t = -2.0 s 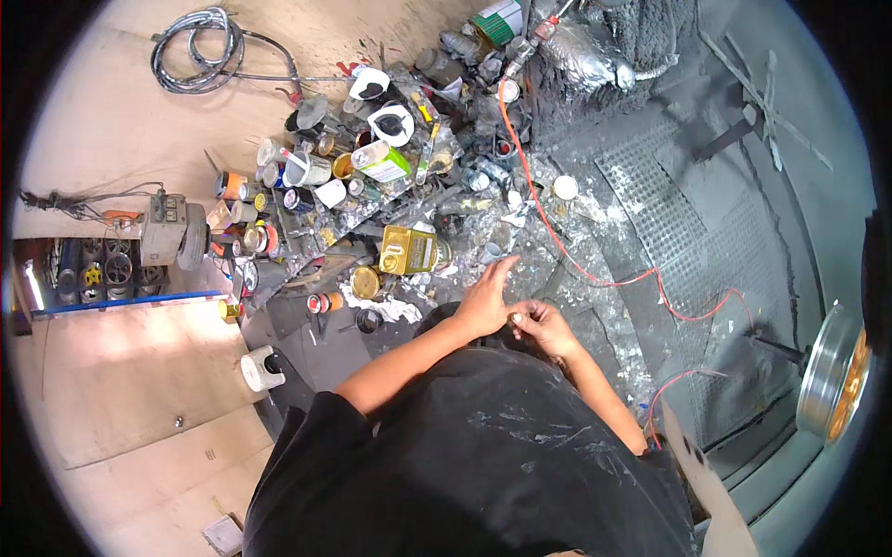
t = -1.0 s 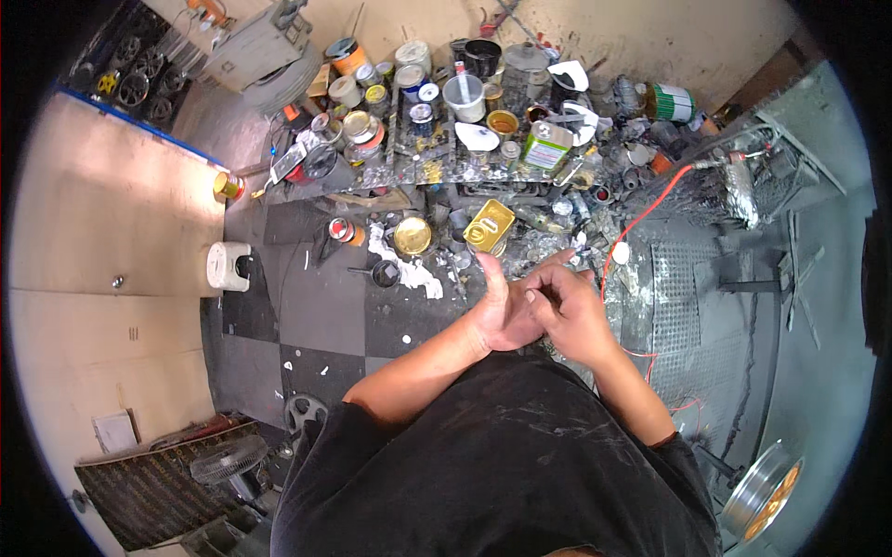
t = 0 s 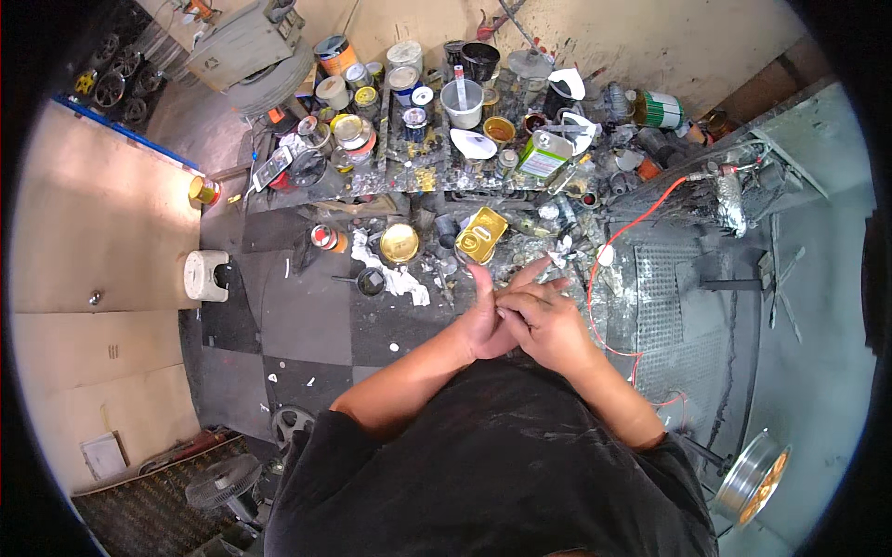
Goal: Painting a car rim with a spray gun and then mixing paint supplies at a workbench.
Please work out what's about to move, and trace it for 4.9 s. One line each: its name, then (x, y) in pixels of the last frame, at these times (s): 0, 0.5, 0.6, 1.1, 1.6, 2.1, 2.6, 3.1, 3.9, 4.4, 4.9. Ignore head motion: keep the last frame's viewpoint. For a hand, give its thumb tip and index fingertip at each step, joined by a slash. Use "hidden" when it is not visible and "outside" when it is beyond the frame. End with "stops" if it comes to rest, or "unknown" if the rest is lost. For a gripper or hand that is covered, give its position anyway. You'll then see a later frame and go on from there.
thin metal prying tool: hidden hidden hidden hidden hidden hidden hidden hidden (608, 288) (576, 180) (560, 153)
left hand: (463, 264)/(552, 262) (504, 260)/(565, 277) (510, 261)/(570, 281) (564, 259)/(607, 290) (540, 341)/(515, 338) (540, 361)/(505, 354) (526, 355)/(485, 355) (525, 352)/(487, 346) (501, 332)/(484, 330) (542, 187)/(524, 167) (554, 161)/(514, 141)
right hand: (507, 314)/(506, 302) (526, 310)/(536, 300) (531, 308)/(543, 298) (570, 298)/(574, 296) (589, 295)/(588, 295) (528, 230)/(530, 229) (481, 190)/(486, 182) (502, 198)/(503, 196) (610, 257)/(604, 268) (583, 185)/(576, 178) (576, 157)/(564, 153)

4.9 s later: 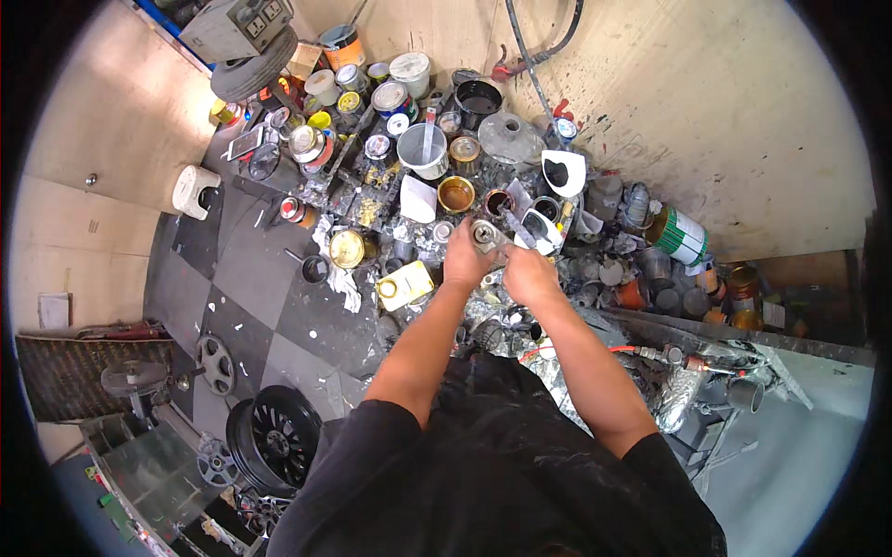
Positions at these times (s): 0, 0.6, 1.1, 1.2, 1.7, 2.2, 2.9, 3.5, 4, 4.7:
thin metal prying tool: (498, 253) (498, 240) (503, 249) (503, 251) (496, 260) (494, 266) (488, 266) (484, 260) (494, 285) (539, 326)
left hand: (498, 254)/(465, 214) (511, 263)/(474, 213) (507, 258)/(478, 210) (505, 261)/(478, 213) (493, 259)/(474, 220) (490, 261)/(471, 221) (485, 257)/(469, 219) (486, 260)/(466, 216) (478, 286)/(455, 239) (402, 348)/(389, 334)
right hand: (512, 267)/(506, 254) (509, 252)/(505, 247) (508, 259)/(505, 245) (507, 263)/(504, 249) (500, 270)/(498, 259) (495, 274)/(495, 262) (490, 275)/(491, 263) (486, 271)/(490, 259) (497, 299)/(499, 284) (543, 324)/(545, 316)

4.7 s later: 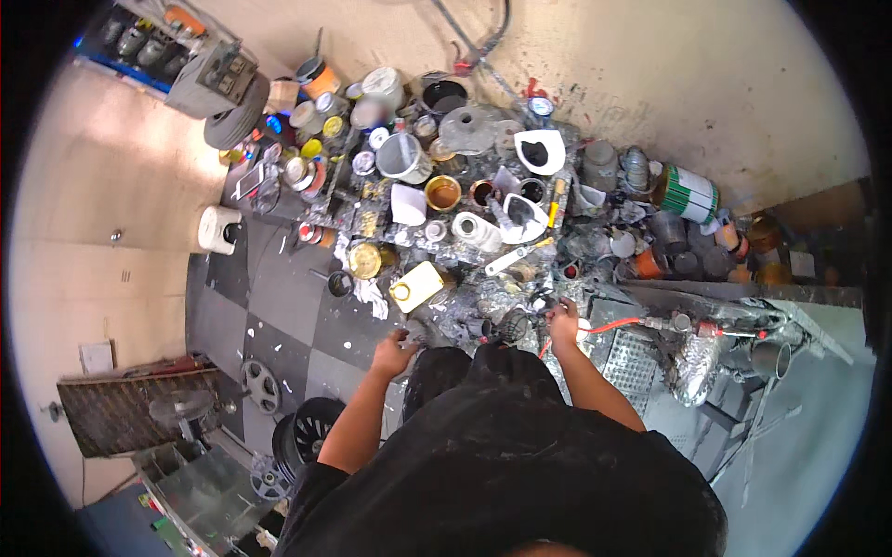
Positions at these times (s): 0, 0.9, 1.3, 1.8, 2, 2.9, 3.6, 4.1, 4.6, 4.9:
white rag: (367, 290) (367, 290) (367, 290) (367, 290) (367, 290) (367, 290) (367, 290) (367, 290) (367, 290) (359, 269)
small black saucepan: (340, 284) (340, 284) (340, 284) (340, 284) (340, 284) (340, 284) (340, 284) (356, 290) (327, 275) (320, 273)
left hand: (418, 346)/(405, 334) (335, 367)/(330, 358) (349, 328)/(348, 313) (374, 401)/(383, 383) (362, 421)/(374, 403) (281, 364)/(286, 353) (272, 334)/(269, 322) (274, 351)/(271, 339) stops
right hand: (555, 306)/(558, 298) (499, 332)/(511, 317) (462, 384)/(476, 375) (440, 479)/(446, 475) (409, 491)/(411, 492) (373, 385)/(382, 382) (342, 292)/(350, 288) (370, 293)/(377, 289) (351, 275)/(360, 276) (352, 280)/(364, 280)

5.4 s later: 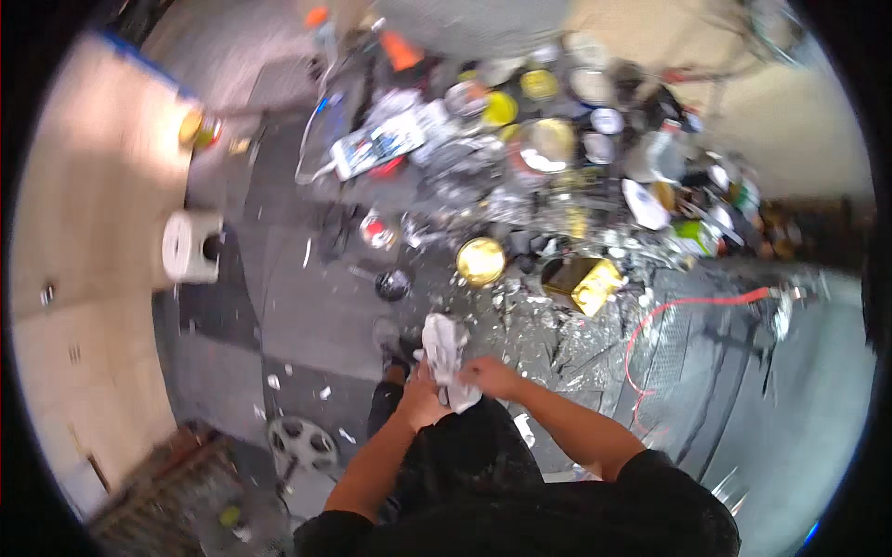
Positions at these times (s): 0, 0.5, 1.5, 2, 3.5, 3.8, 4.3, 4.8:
white rag: (446, 359) (465, 371) (549, 436) (521, 408) (553, 431) (534, 423) (543, 428) (559, 289)
left hand: (457, 400)/(443, 364) (444, 424)/(460, 404) (518, 462)/(558, 466) (515, 443)/(533, 418) (552, 464)/(550, 466) (554, 451)/(555, 452) (549, 446)/(538, 447) (588, 252)/(592, 228)
right hand: (459, 379)/(457, 373) (436, 435)/(439, 411) (585, 458)/(571, 448) (538, 439)/(526, 439) (584, 450)/(583, 445) (552, 454)/(549, 434) (565, 442)/(554, 433) (576, 428)/(572, 424)

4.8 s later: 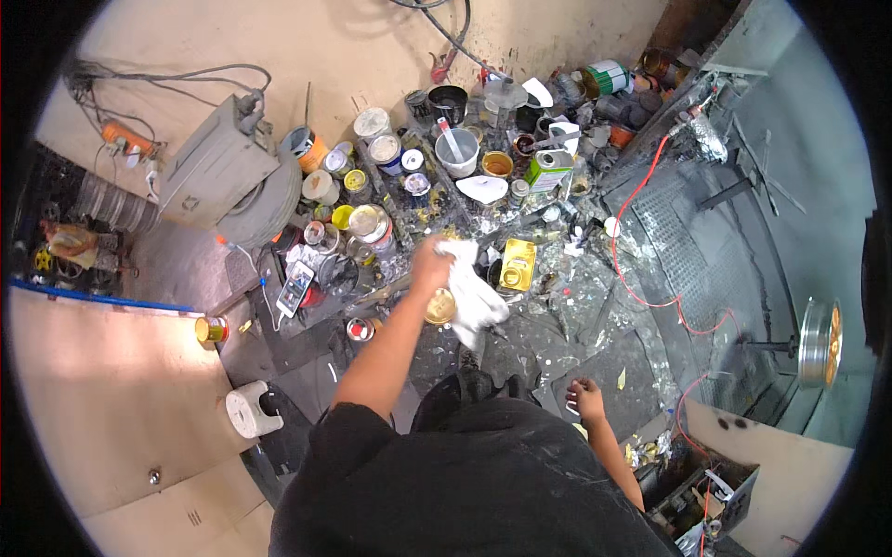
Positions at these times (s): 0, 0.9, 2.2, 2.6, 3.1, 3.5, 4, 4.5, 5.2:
white rag: (470, 292) (429, 236) stops
small black can with silver top: (519, 194) (519, 194) (545, 259) (548, 258) (567, 180) (561, 170) stops
left hand: (452, 258)/(445, 241) (454, 363)/(452, 356) (552, 255)/(552, 235) (550, 250)/(545, 234) (534, 284)/(525, 270) (531, 295)/(520, 284) stops
right hand: (572, 383)/(572, 381) (536, 266)/(539, 261) (545, 272)/(542, 246) (547, 271)/(546, 244) (567, 186)/(574, 167) (569, 176)/(573, 156) (571, 175)/(571, 152) stops

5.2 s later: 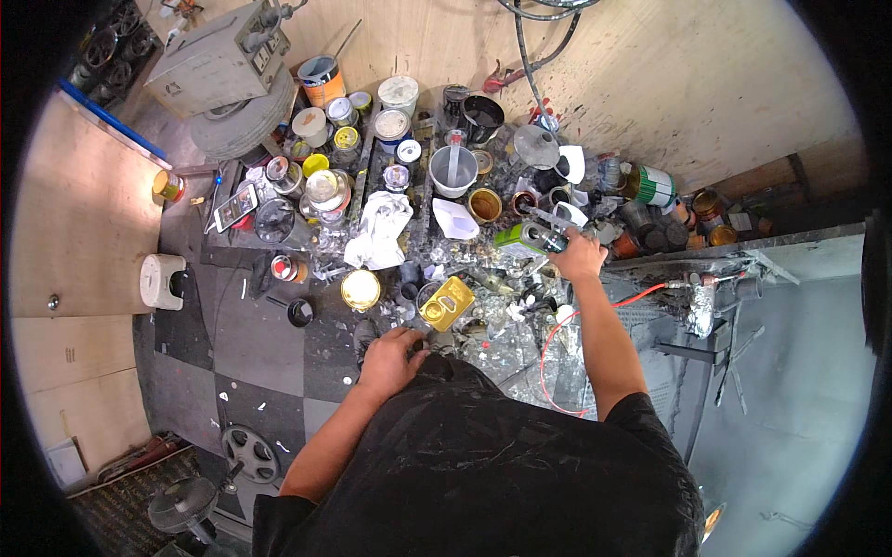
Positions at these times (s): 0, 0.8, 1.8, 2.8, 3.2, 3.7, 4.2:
gold rectangular tin: (446, 302) (446, 302) (446, 302) (446, 302) (446, 302) (449, 304) (455, 336)
small black can with silver top: (548, 240) (547, 239) (534, 339) hidden hidden hidden hidden
left hand: (424, 354)/(421, 337) (422, 354)/(418, 338) (412, 322)/(406, 315) (515, 358)/(519, 340) (398, 412)/(392, 409) (318, 410)/(313, 405) (385, 374)/(387, 347)
right hand: (553, 257)/(569, 235) (548, 256)/(565, 235) (532, 334)/(539, 329) (479, 388)/(481, 385) (475, 367)/(482, 365) (438, 317)/(449, 310) (469, 331)/(468, 340)

